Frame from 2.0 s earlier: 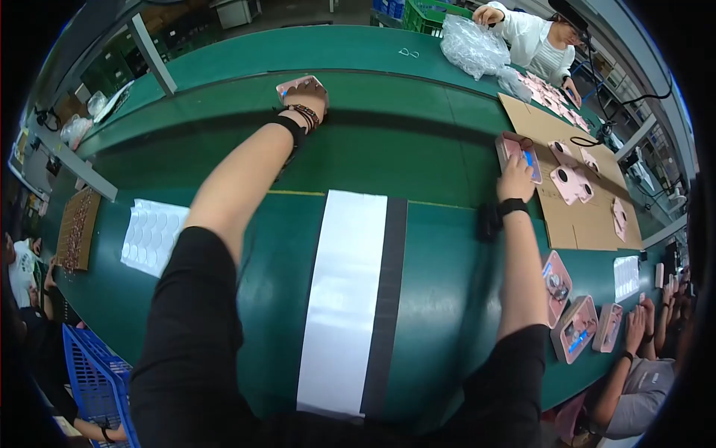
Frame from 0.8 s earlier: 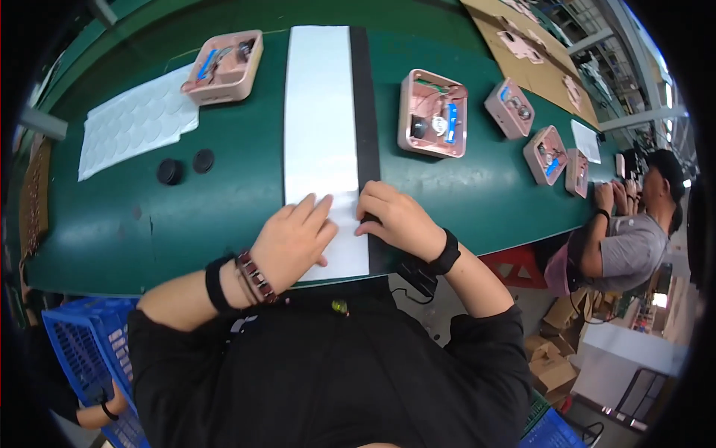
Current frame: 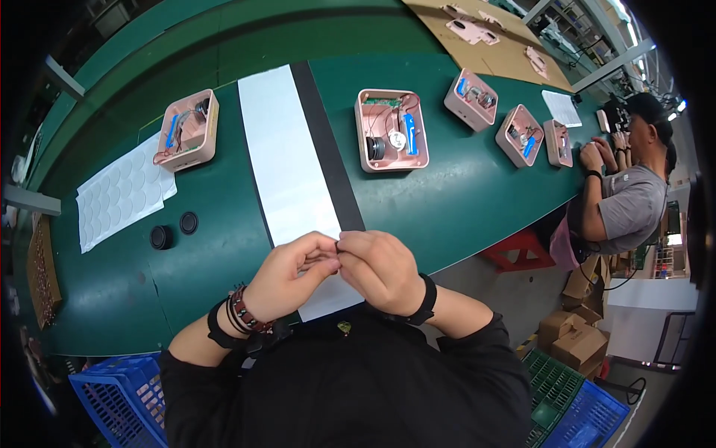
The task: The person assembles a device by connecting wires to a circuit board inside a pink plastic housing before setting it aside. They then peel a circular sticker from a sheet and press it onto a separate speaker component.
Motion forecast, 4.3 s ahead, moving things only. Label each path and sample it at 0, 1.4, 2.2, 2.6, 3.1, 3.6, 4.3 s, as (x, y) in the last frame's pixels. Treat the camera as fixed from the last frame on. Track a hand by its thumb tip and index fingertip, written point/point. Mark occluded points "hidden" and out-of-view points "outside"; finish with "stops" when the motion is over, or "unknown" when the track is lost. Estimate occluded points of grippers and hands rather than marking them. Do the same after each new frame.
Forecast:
pink plastic housing with electronics: (392, 130) (316, 230) (315, 236) (318, 235) (318, 236) (328, 234) (315, 234)
small black tape strip: (338, 246) (369, 178) (319, 169) (314, 167) (315, 220) (313, 218) (310, 214)
left hand: (333, 263)/(338, 255) (297, 261)/(283, 239) (301, 231)/(295, 219) (298, 230)/(296, 222) (299, 228)/(298, 220) (308, 223)/(304, 219) (300, 229)/(300, 223)
right hand: (341, 259)/(342, 254) (342, 244)/(332, 200) (322, 219)/(302, 167) (328, 224)/(312, 187) (321, 218)/(308, 191) (328, 219)/(312, 193) (325, 220)/(319, 213)

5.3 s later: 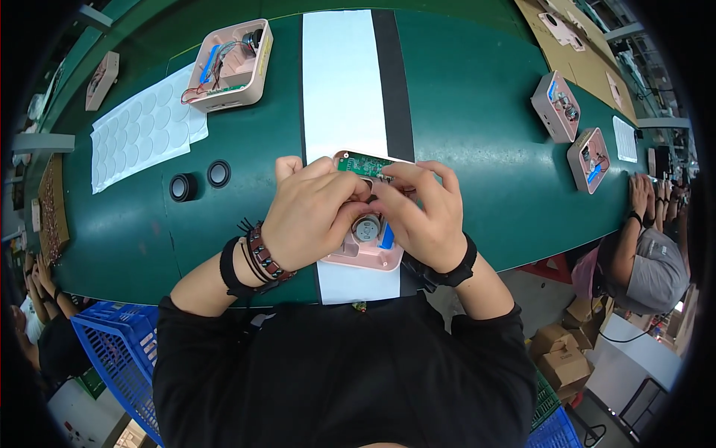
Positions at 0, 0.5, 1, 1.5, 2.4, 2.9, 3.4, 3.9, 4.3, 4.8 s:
pink plastic housing with electronics: (367, 211) (364, 209) (370, 210) (377, 209) (371, 210) (368, 205) (370, 169) (533, 59) (533, 75) (533, 75)
pink plastic housing with electronics: (102, 81) (102, 81) (102, 81) (102, 81) (102, 81) (102, 81) (102, 81) (102, 81) outside (439, 126)
left hand: (362, 205)/(359, 201) (357, 207)/(342, 205) (353, 197)/(356, 193) (364, 206)/(358, 204) (357, 199)/(353, 201) (354, 191)/(353, 191) (346, 266)/(357, 247) (340, 248)/(358, 217) (359, 227)/(369, 210) (348, 239)/(354, 210)
right hand: (377, 203)/(380, 191) (369, 212)/(373, 201) (379, 205)/(383, 197) (382, 204)/(384, 195) (373, 206)/(382, 200) (375, 195)/(382, 190) (398, 233)/(395, 227) (491, 59)/(495, 41) outside (493, 138)/(490, 122)

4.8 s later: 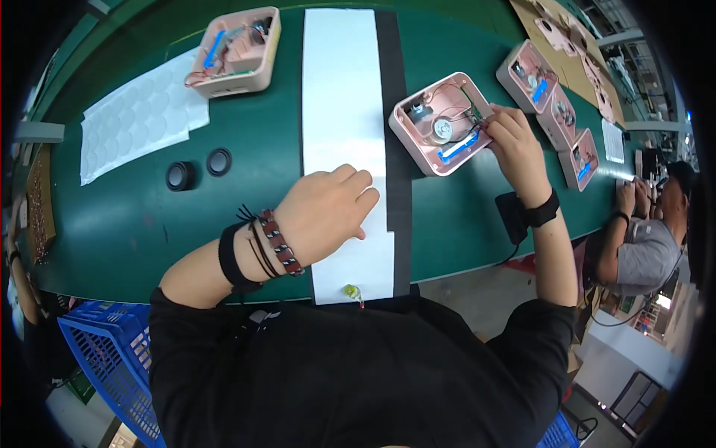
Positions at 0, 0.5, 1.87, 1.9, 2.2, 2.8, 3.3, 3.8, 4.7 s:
pink plastic housing with electronics: (442, 123) (448, 132) (435, 122) (427, 122) (382, 169) (382, 173) (380, 177) (382, 178) (387, 179)
small black tape strip: hidden hidden (500, 70) (496, 66) (402, 58) (415, 81) (427, 102) (397, 165) (393, 161)
left hand: (349, 234)/(357, 204) (343, 239)/(356, 206) (348, 210)/(354, 185) (347, 211)/(353, 186) (348, 170)/(342, 145) (366, 147)/(360, 138) (380, 161)/(374, 156) stops
right hand: (490, 136)/(488, 121) (387, 236)/(395, 224) (469, 107)/(496, 74) (463, 108)/(489, 74) (404, 122)/(415, 61) (372, 181)/(376, 139) (398, 165)/(429, 107) (407, 159)/(413, 154) (406, 168)/(403, 164)

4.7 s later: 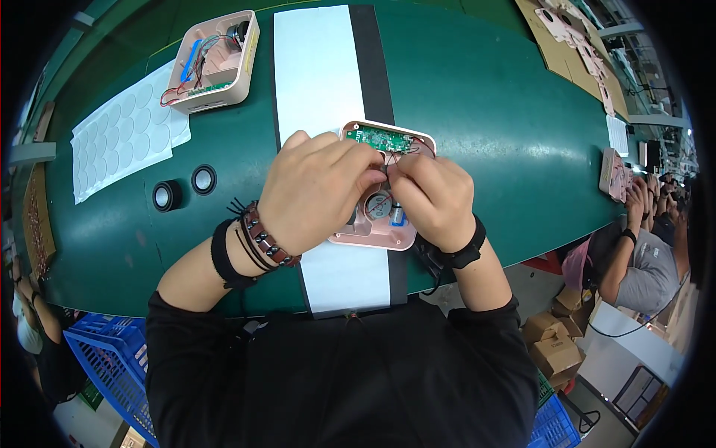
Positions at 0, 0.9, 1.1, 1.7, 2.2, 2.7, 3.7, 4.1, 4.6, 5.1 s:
pink plastic housing with electronics: (213, 62) (213, 62) (213, 62) (213, 62) (213, 62) (213, 62) (213, 62) (221, 52) (327, 189) (330, 175)
pink plastic housing with electronics: (380, 185) (379, 185) (379, 186) (385, 186) (385, 185) (383, 182) (380, 185) (517, 82) (537, 103) (537, 103)
left hand: (370, 170)/(362, 165) (372, 171)/(371, 173) (371, 172)/(368, 172) (376, 180)/(364, 177) (371, 186)/(366, 177) (370, 181)/(368, 174) (338, 149)/(337, 123) (241, 81)/(243, 50) (354, 244)/(367, 219) (361, 226)/(369, 209)
right hand: (398, 176)/(394, 173) (394, 167)/(397, 159) (390, 175)/(393, 165) (389, 176)/(399, 170) (388, 178)/(393, 176) (390, 177)/(392, 174) (391, 221)/(393, 215) (515, 116)/(520, 105) (385, 233)/(387, 214) (399, 211)/(402, 200)

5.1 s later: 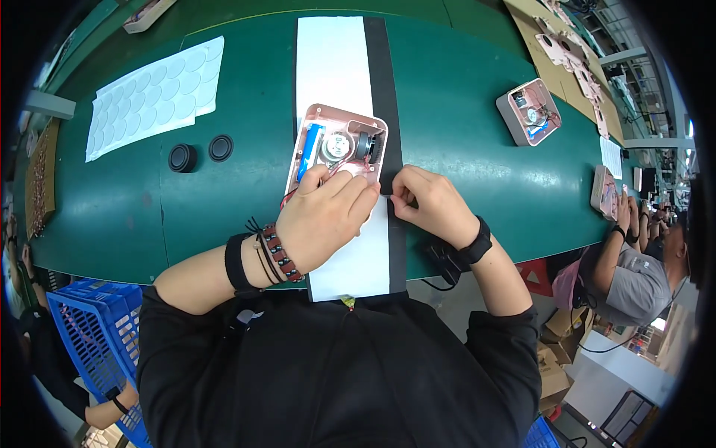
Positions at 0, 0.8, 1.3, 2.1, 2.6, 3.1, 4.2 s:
small black tape strip: (392, 196) (363, 241) (345, 100) (350, 96) (345, 179) (334, 167) (343, 178)
left hand: (360, 208)/(369, 192) (335, 232)/(352, 215) (327, 182)/(323, 160) (337, 181)/(333, 161) (319, 177)/(317, 174) (316, 180)/(315, 174) (327, 181)/(332, 172)
right hand: (396, 202)/(399, 191) (377, 239)/(376, 226) (357, 174)/(349, 109) (344, 179)/(348, 104) (354, 175)/(352, 156) (341, 169)/(349, 160) (352, 192)/(350, 191)

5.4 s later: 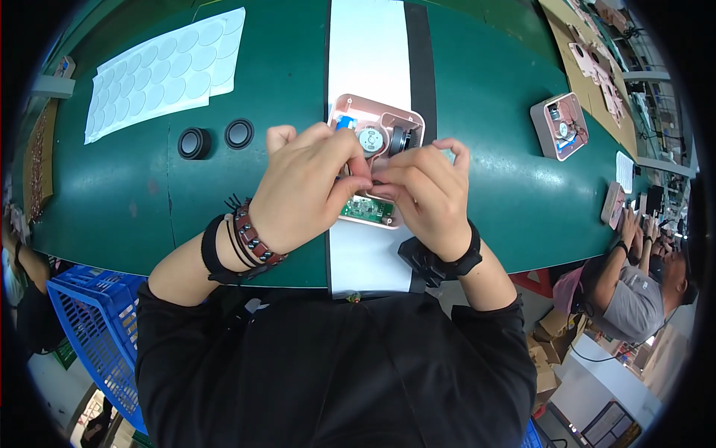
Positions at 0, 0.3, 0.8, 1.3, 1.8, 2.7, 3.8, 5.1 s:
pink plastic housing with electronics: (374, 160) (372, 160) (372, 161) (375, 164) (377, 163) (527, 72) (567, 102) (567, 102)
pink plastic housing with electronics: hidden hidden hidden hidden hidden outside (507, 85) (495, 131)
pink plastic housing with electronics: (65, 68) (65, 68) (65, 68) (65, 68) (65, 68) (65, 68) (106, 30) (272, 49)
left hand: (361, 180)/(358, 175) (354, 173)/(359, 176) (355, 184)/(354, 182) (347, 184)/(356, 181) (354, 184)/(362, 181) (341, 243)/(374, 203) (119, 28)/(111, 25) (332, 262)/(348, 206)
right hand: (375, 187)/(383, 177) (373, 183)/(380, 176) (379, 184)/(384, 182) (370, 196)/(379, 188) (375, 193)/(379, 186) (517, 95)/(524, 85) (509, 149)/(507, 140) (399, 180)/(408, 171)

